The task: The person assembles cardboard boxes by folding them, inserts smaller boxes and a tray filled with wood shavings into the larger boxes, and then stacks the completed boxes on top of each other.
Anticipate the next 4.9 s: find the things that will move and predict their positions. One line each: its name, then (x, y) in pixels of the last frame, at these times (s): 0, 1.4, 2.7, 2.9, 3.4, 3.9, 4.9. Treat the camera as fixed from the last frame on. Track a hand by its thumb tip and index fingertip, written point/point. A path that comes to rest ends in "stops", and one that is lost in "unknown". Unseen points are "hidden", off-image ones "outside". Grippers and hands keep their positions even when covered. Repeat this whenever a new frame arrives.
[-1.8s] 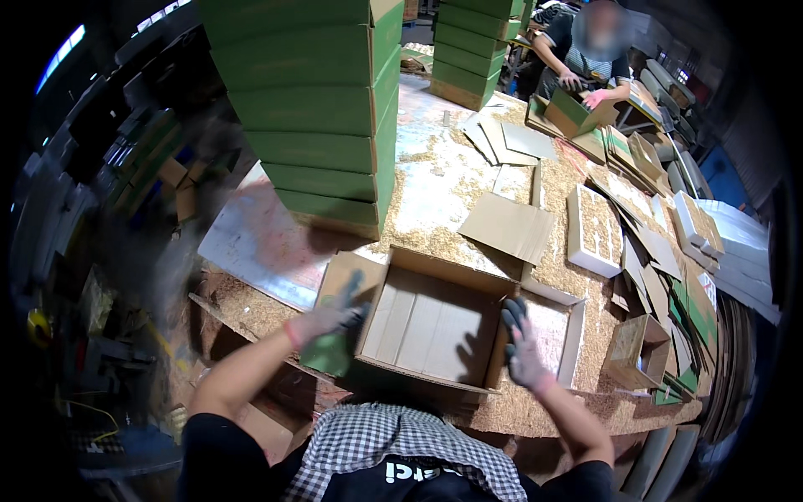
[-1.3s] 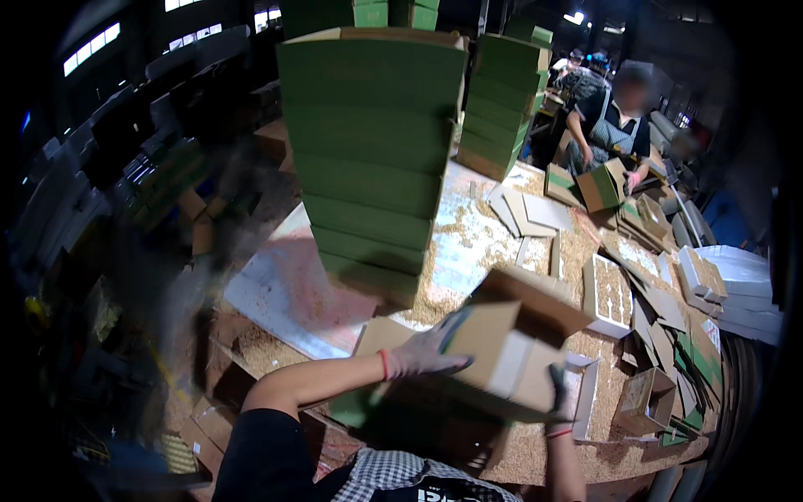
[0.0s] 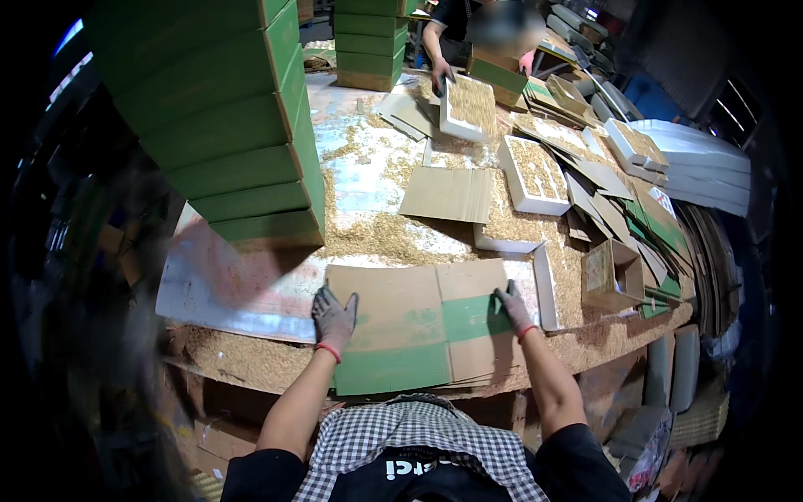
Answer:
green and brown cardboard box: (420, 324) (511, 292) (503, 259) (486, 302) (467, 293) (467, 320) (452, 298)
white foam tray of wood shavings: (534, 173) (534, 173) (534, 173) (534, 173) (531, 195) (538, 222) (410, 314)
left hand: (350, 297)/(318, 288) (417, 251)/(411, 241) (381, 277)/(381, 250) (388, 289)/(386, 257) (391, 308)/(401, 281) (404, 288)/(418, 269) (371, 220)/(375, 206)
right hand: (492, 291)/(502, 279) (517, 287)/(519, 259) (492, 325)/(480, 305) (418, 361)/(415, 347) (531, 221)/(518, 234) (559, 240)/(540, 237) (456, 314)/(458, 303)

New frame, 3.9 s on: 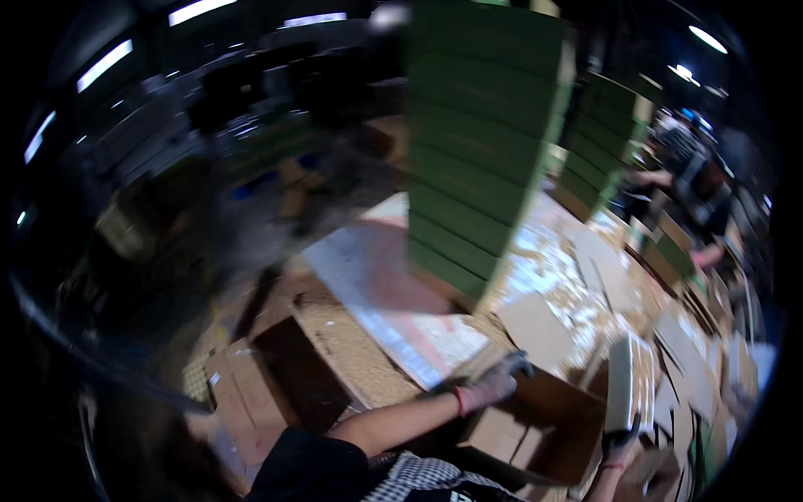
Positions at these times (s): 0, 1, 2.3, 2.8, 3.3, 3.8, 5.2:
green and brown cardboard box: (537, 427) (532, 406) (520, 414) (525, 404) (504, 403) (625, 50) (540, 21)
white foam tray of wood shavings: (631, 389) (491, 404) hidden hidden hidden hidden hidden
cardboard liner sheet: (536, 329) (536, 329) (511, 407) (514, 401) (514, 401) hidden hidden
small blue printed packet: hidden hidden (656, 454) (494, 411) (494, 411) hidden hidden
green and brown cardboard box: (565, 454) (565, 454) (565, 454) (565, 454) (565, 454) (565, 454) (570, 381)
left hand: (506, 381)/(526, 373) (519, 316)/(527, 308) (465, 435)/(474, 428) (435, 352)/(437, 325) (474, 398)/(476, 354) (375, 36)/(372, 25) (535, 371)/(547, 334)
right hand: (637, 413)/(624, 403) (522, 429)/(529, 421) (667, 457)/(665, 455) (586, 421)/(589, 402) (541, 427)/(554, 418) (646, 96)/(633, 97) (622, 395)/(645, 375)

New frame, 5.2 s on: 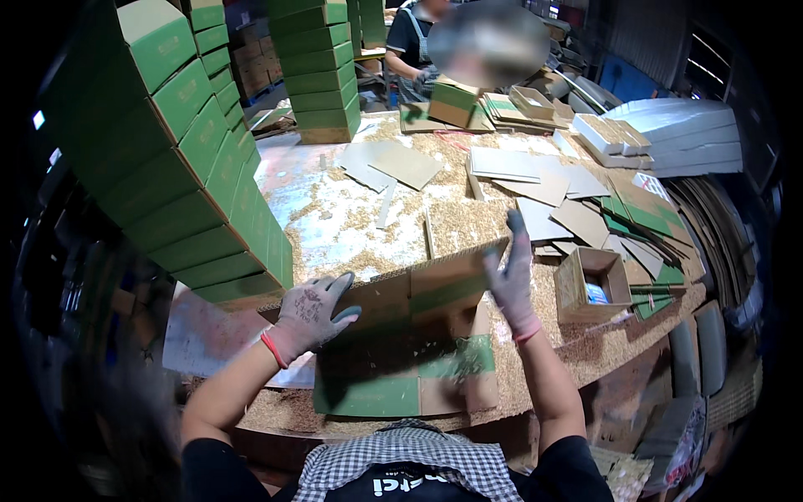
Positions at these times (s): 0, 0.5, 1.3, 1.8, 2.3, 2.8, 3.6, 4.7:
green and brown cardboard box: (395, 299) (438, 332) (397, 341) (396, 334) (393, 343) (397, 343) (393, 349) (417, 359)
white foam tray of wood shavings: (467, 232) (467, 232) (467, 232) (467, 232) (473, 243) (471, 247) (457, 300) (408, 367)
left hand: (360, 312)/(348, 272) (393, 319)/(389, 279) (377, 328)/(369, 277) (314, 326)/(317, 297) (324, 337)/(333, 305) (331, 335)/(340, 317) (349, 303)/(348, 264) (343, 342)/(343, 323)
right hand: (479, 264)/(489, 230) (449, 361)/(449, 353) (474, 371)/(460, 365) (347, 379)/(356, 359) (475, 268)/(472, 277) (495, 258)/(486, 264) (530, 281)/(517, 255) (458, 359)/(463, 352)

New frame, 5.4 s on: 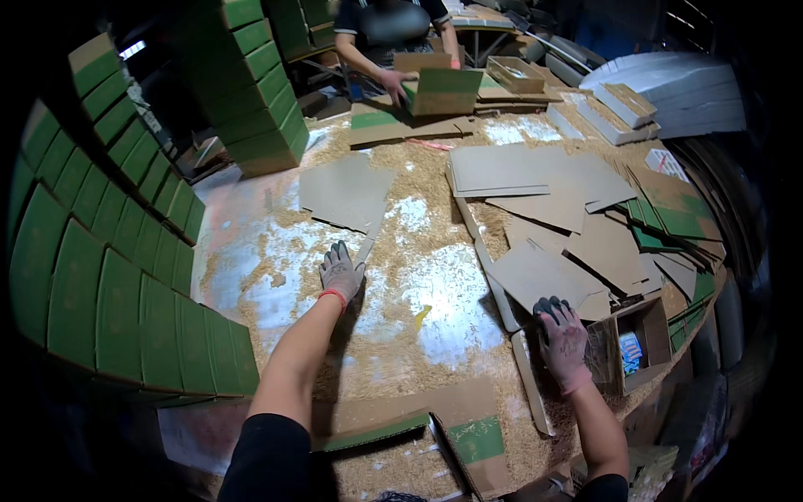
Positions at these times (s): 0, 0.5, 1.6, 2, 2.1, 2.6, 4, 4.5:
green and brown cardboard box: (383, 462) (383, 462) (383, 462) (383, 462) (383, 462) (383, 462) (426, 470) (369, 442)
narrow cardboard strip: (366, 245) (337, 256) (230, 348) (223, 404) (223, 415) (136, 432) outside hidden
cardboard liner sheet: (542, 279) (533, 300) (328, 399) (475, 426) (531, 428) (379, 468) hidden hidden
cardboard liner sheet: hidden (533, 303) (379, 405) (269, 309) (208, 311) (198, 346) (400, 477) (400, 477)
left hand: (368, 266)/(342, 243) (343, 288)/(342, 280) (266, 377)/(280, 354) (199, 371)/(206, 356) (166, 380)/(165, 366) (184, 462)/(171, 446) (512, 456)/(537, 428) (248, 448)/(239, 424)
right hand: (546, 324)/(544, 309) (544, 299)/(566, 265) (458, 421)/(434, 369) (561, 379)/(544, 339) (608, 414)/(597, 331) (379, 424)/(372, 410) outside/(539, 496) (587, 450)/(591, 438)

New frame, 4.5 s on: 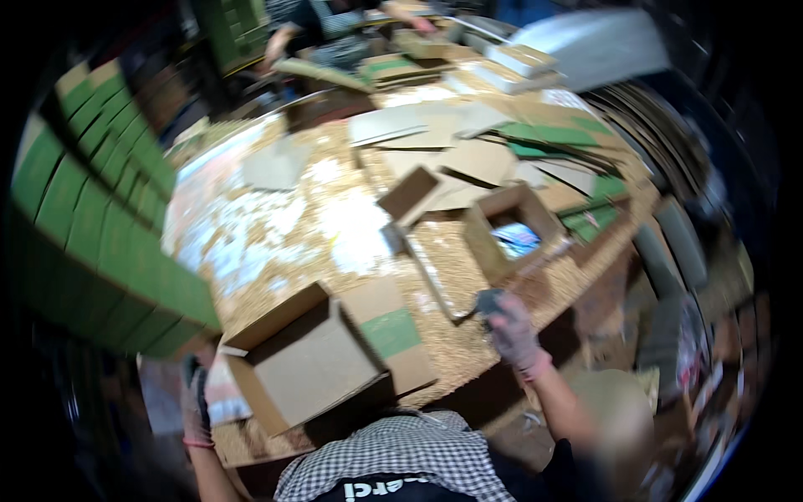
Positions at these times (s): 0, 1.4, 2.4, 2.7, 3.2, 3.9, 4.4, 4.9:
tall stack of green boxes: (100, 270) (82, 228) (85, 272) (94, 281) (89, 261) (72, 270) stops
green and brown cardboard box: (386, 334) (386, 334) (386, 334) (386, 334) (386, 334) (338, 368) (217, 302) (280, 162)
flat green and brown box blanks: hidden hidden hidden hidden hidden (336, 375) (214, 305) (266, 170)

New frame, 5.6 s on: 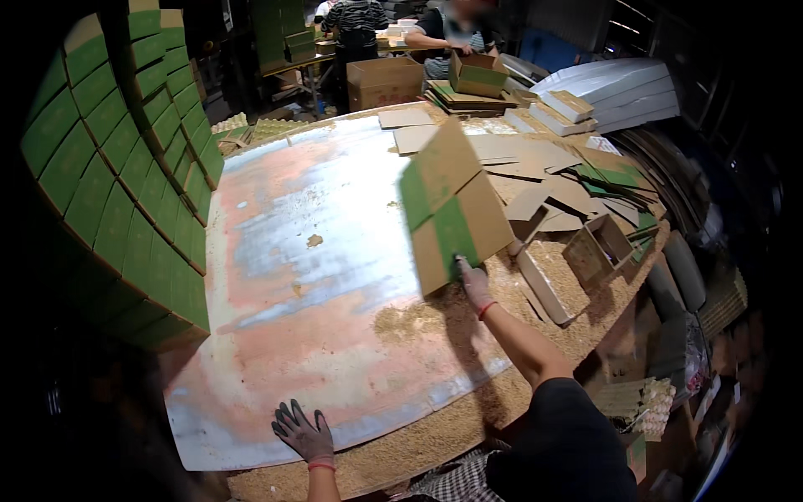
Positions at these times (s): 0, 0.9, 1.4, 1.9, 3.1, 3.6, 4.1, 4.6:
green and brown cardboard box: (452, 207) (537, 266) (410, 390) (459, 359) (524, 319) (512, 335) (509, 313) (466, 348)
flat green and brown box blanks: (454, 211) (506, 274) (414, 402) (454, 369) (471, 406) stops
left hand: (318, 414)/(290, 402) (328, 375)/(288, 368) (319, 420)/(314, 408) (371, 388)/(362, 377) (452, 324)/(442, 286) (536, 374)/(533, 326) (405, 359)/(407, 347) (410, 377)/(376, 344)
right hand: (454, 257)/(452, 260) (570, 340)/(559, 324) (513, 312)/(519, 295) (635, 325)/(631, 310) (528, 341)/(519, 332) (499, 306)/(491, 275) (531, 348)/(506, 310) (577, 281)/(595, 255)

